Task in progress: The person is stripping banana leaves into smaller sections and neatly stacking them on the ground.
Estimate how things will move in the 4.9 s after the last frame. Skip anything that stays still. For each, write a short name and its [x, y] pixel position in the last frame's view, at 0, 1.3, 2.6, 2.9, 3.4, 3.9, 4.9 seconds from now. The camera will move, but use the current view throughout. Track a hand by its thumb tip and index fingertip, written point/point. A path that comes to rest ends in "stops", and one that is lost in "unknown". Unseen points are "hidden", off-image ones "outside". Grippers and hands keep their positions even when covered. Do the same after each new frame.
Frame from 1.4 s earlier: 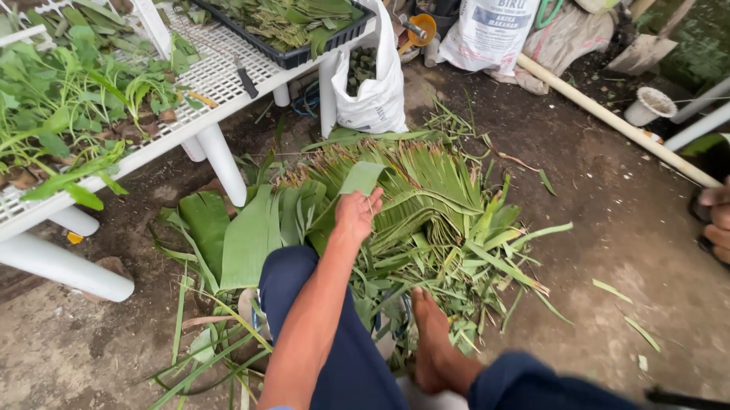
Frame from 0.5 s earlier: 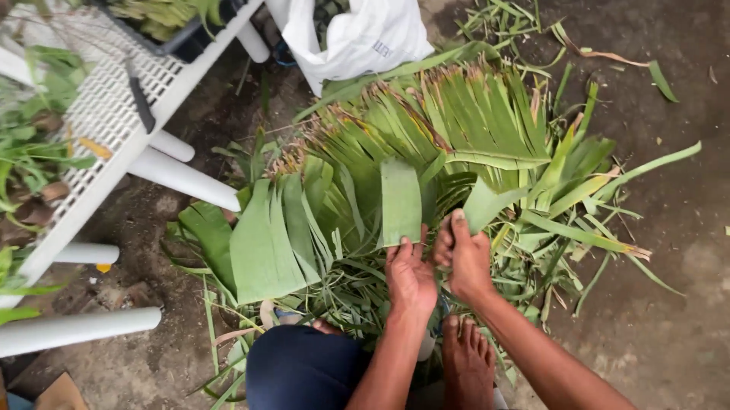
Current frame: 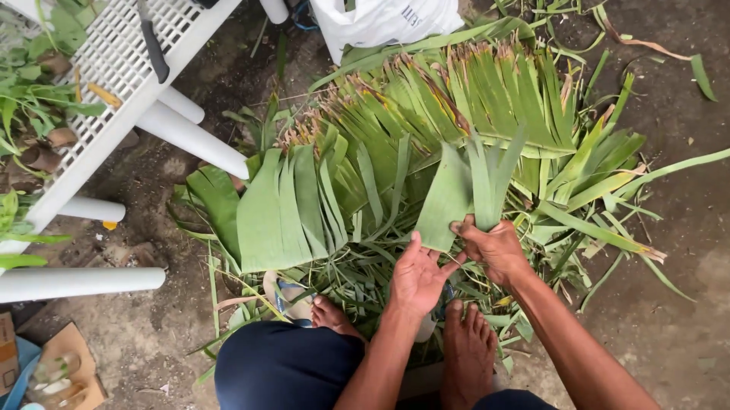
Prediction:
bunch of banana leaf strips: [488, 188] [485, 187] [533, 171] [498, 177] [474, 191] [479, 190] [623, 151]
left hand: [418, 234]/[428, 226] [438, 237]/[437, 229] [422, 227]/[429, 245] [430, 237]/[423, 253] [435, 243]/[425, 254] [423, 233]/[422, 249] [414, 238]/[419, 238]
right hand: [457, 225]/[466, 234] [452, 226]/[455, 231] [496, 169]/[504, 180] [477, 212]/[475, 207] [436, 231]/[458, 225] [438, 231]/[458, 224] [596, 134]/[587, 131]

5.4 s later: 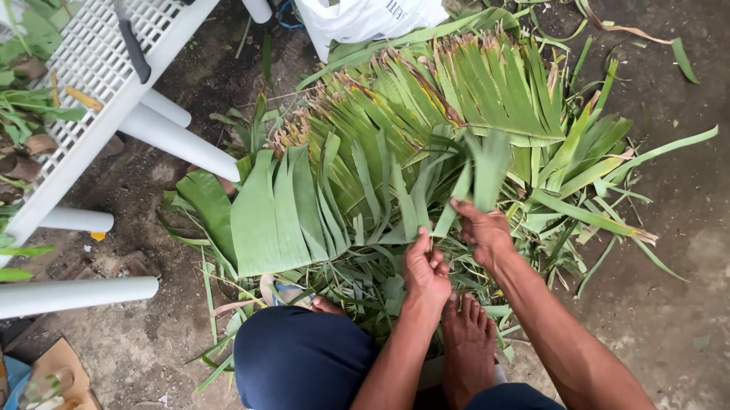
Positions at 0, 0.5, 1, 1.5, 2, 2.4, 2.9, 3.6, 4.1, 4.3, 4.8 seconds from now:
bunch of banana leaf strips: [488, 174] [555, 162] [477, 174] [478, 177] [536, 168] [485, 178] [476, 181] [511, 166] [463, 175] [466, 177] [471, 172]
left hand: [420, 220]/[421, 242] [431, 227]/[433, 242] [440, 230]/[438, 237] [402, 219]/[423, 216] [417, 230]/[424, 248] [424, 227]/[429, 247] [409, 221]/[426, 240] [426, 229]/[438, 233] [430, 230]/[439, 228] [413, 226]/[435, 227] [426, 227]/[428, 214]
right hand: [454, 201]/[462, 208] [534, 160]/[538, 174] [457, 206]/[459, 211] [447, 210]/[458, 215] [505, 185]/[499, 192] [461, 198]/[450, 210] [445, 213]/[453, 223] [487, 192]/[480, 195] [434, 213]/[444, 228] [442, 220]/[449, 228] [458, 202]/[458, 221]

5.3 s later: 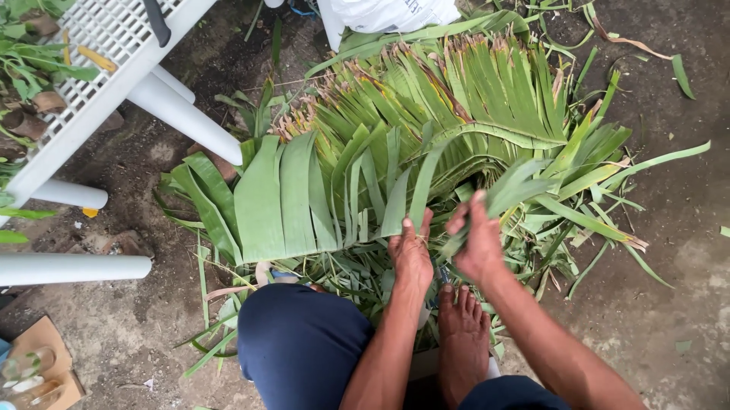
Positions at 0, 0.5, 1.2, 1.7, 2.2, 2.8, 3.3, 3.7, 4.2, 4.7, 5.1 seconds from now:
bunch of banana leaf strips: [508, 191] [483, 193] [481, 189] [474, 190] [470, 191] [470, 190] [536, 149] [523, 156] [493, 153] [575, 129] [465, 174]
left hand: [406, 221]/[411, 210] [414, 218]/[415, 211] [424, 227]/[423, 218] [420, 226]/[419, 220] [427, 226]/[424, 220] [430, 223]/[427, 217] [422, 225]/[425, 224] [426, 219]/[432, 219] [414, 218]/[429, 239] [420, 234]/[431, 235] [431, 235]/[440, 240]
right hand: [485, 190]/[463, 208] [458, 204]/[450, 219] [452, 206]/[448, 218] [442, 215]/[450, 228] [444, 221]/[447, 222] [445, 220]/[447, 222] [542, 162]/[535, 161] [481, 178]/[481, 192] [458, 196]/[469, 200] [543, 149]/[540, 153] [444, 215]/[450, 223]

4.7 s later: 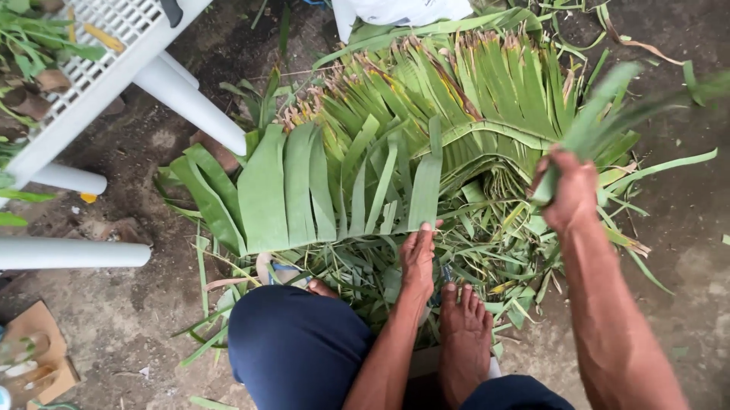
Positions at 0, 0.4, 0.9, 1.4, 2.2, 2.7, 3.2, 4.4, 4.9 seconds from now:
pale green split banana leaf: [325, 194] [331, 193] stops
bunch of banana leaf strips: [591, 125] [475, 169] [486, 165] [484, 167] [486, 166] [596, 105] [488, 173] [494, 181] [465, 201]
left hand: [428, 228]/[438, 229] [439, 230]/[447, 235] [432, 217]/[432, 227] [433, 218]/[436, 226] [435, 220]/[435, 219] [421, 226]/[422, 225] [421, 217]/[424, 220] [428, 222]/[432, 228] [412, 224]/[419, 236]
right hand: [557, 145]/[553, 149] [452, 210]/[458, 218] [455, 211]/[462, 204] [454, 210]/[460, 202] [454, 211]/[457, 204] [559, 113]/[580, 117] [458, 199]/[464, 219] [471, 211]/[472, 204] [464, 202]/[455, 224]

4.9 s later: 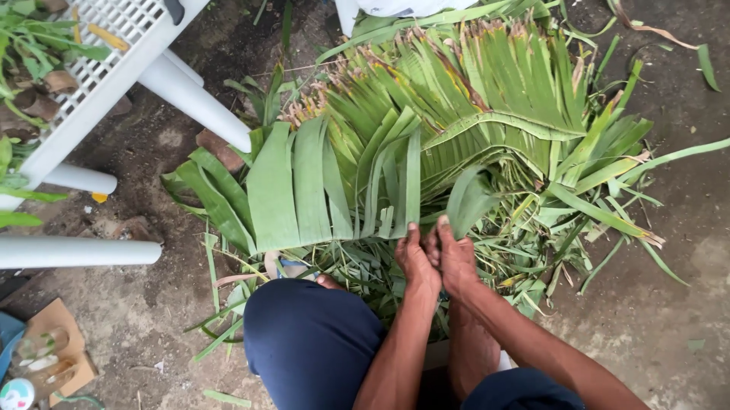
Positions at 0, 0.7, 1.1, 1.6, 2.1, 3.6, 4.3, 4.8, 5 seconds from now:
bunch of banana leaf strips: [465, 199] [473, 186] [479, 179] [479, 177] [481, 177] [531, 139] [476, 177] [474, 180] [470, 180]
left hand: [412, 223]/[419, 235] [426, 219]/[425, 232] [401, 216]/[429, 223] [412, 216]/[427, 211] [412, 216]/[428, 211] [411, 219]/[425, 233] [438, 219]/[436, 230] [436, 222]/[434, 218] [437, 222]/[434, 218]
right hand: [464, 201]/[455, 223] [447, 198]/[449, 219] [447, 196]/[454, 209] [449, 193]/[453, 206] [450, 195]/[453, 206] [506, 143]/[507, 156] [447, 208]/[456, 216] [454, 214]/[457, 220] [456, 216]/[458, 219]

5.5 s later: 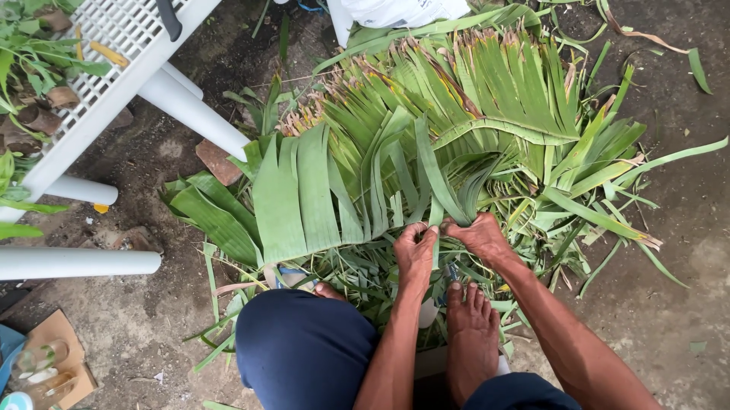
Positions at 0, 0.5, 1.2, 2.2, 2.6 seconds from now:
bunch of banana leaf strips: [462, 189] [462, 190] [706, 181] [475, 184] [488, 190]
left hand: [435, 229]/[432, 227] [439, 230]/[435, 230] [432, 233]/[430, 232] [405, 225]/[411, 237] [415, 225]/[414, 225]
right hand: [446, 228]/[448, 221] [449, 234]/[454, 229] [702, 171]/[688, 172] [472, 227]/[469, 228] [457, 226]/[462, 217]

